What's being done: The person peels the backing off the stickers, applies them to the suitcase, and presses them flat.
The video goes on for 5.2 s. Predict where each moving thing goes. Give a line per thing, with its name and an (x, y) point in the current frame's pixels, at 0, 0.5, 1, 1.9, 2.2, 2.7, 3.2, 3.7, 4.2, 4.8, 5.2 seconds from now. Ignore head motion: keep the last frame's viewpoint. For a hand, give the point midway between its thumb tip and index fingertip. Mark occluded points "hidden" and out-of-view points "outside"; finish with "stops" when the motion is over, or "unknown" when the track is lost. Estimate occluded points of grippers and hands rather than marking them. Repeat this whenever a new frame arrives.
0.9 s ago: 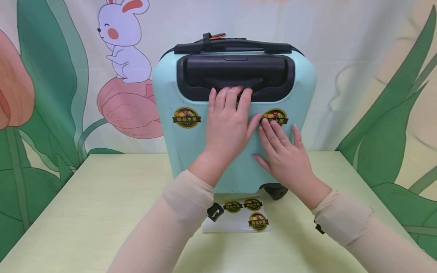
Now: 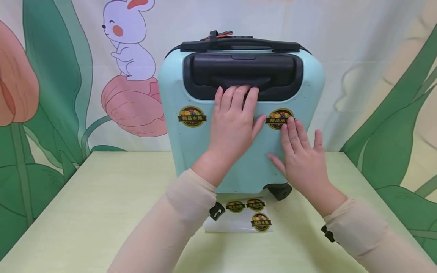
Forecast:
left hand: (256, 105) (256, 104) (256, 104) (254, 103) (255, 103) (255, 103) (255, 103) (255, 104) (256, 109) (257, 161) (251, 173)
right hand: (269, 139) (256, 138) (269, 136) (269, 133) (266, 133) (259, 139) (262, 142) (276, 142) (279, 154) (273, 177) (272, 180)

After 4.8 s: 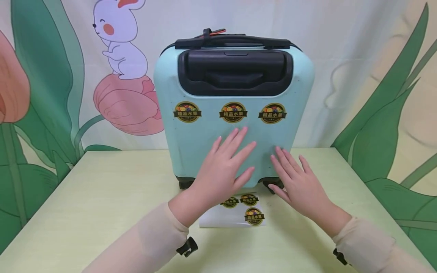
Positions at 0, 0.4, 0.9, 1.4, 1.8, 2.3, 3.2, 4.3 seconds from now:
white sticker backing sheet: (231, 213) (231, 213) (231, 213) (231, 213) (231, 213) (231, 213) (225, 205) (223, 206)
round black-and-gold fruit sticker: (254, 217) (254, 217) (254, 217) (254, 217) (254, 217) (253, 218) (249, 207) (248, 208)
left hand: (251, 154) (245, 166) (238, 179) (235, 196) (239, 215) (243, 225) (245, 211) (243, 208)
right hand: (267, 169) (266, 172) (259, 179) (254, 203) (251, 213) (249, 213) (244, 204) (244, 208)

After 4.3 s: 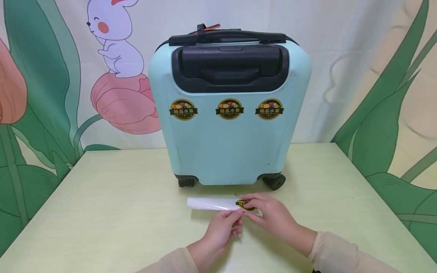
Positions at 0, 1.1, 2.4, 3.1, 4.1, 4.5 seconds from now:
white sticker backing sheet: (221, 204) (224, 201) (229, 211) stops
round black-and-gold fruit sticker: (247, 205) (247, 199) (242, 199) (231, 187) (208, 163) (195, 145)
left hand: (242, 205) (241, 209) (234, 197) (224, 189) (174, 151) (170, 131)
right hand: (243, 205) (246, 193) (237, 201) (240, 183) (220, 164) (209, 149)

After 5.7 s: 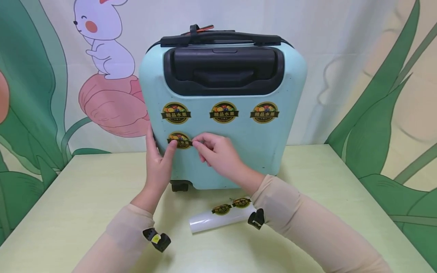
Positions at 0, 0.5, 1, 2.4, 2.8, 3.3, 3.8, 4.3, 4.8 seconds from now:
left hand: (167, 128) (168, 128) (166, 124) (182, 145) (190, 152) (195, 154) (198, 146) (198, 146) (201, 151)
right hand: (194, 144) (194, 143) (193, 143) (227, 104) (226, 105) (224, 100) stops

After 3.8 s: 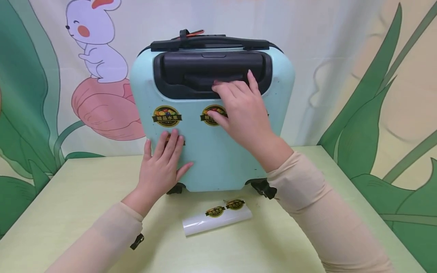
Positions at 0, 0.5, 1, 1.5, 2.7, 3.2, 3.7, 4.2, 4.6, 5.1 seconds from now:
left hand: (190, 148) (190, 149) (193, 153) (194, 160) (192, 155) (192, 160) (191, 159) (186, 160) (183, 161) (180, 163)

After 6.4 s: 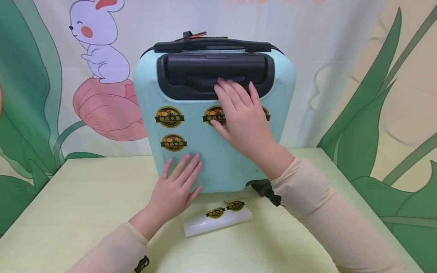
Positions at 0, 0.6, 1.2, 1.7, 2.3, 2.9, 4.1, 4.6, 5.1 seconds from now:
white sticker backing sheet: (217, 220) (217, 220) (215, 223) (219, 215) (219, 227) (219, 231) (212, 235) (216, 230) (221, 231)
round black-and-gold fruit sticker: (216, 213) (216, 213) (219, 217) (221, 212) (222, 212) (220, 216) (227, 215) (226, 213) (219, 203)
left hand: (203, 172) (201, 203) (208, 211) (212, 215) (217, 216) (219, 220) (203, 210) (204, 207) (220, 203)
right hand: (214, 109) (221, 200) (221, 211) (217, 212) (220, 217) (220, 219) (233, 211) (233, 208) (225, 200)

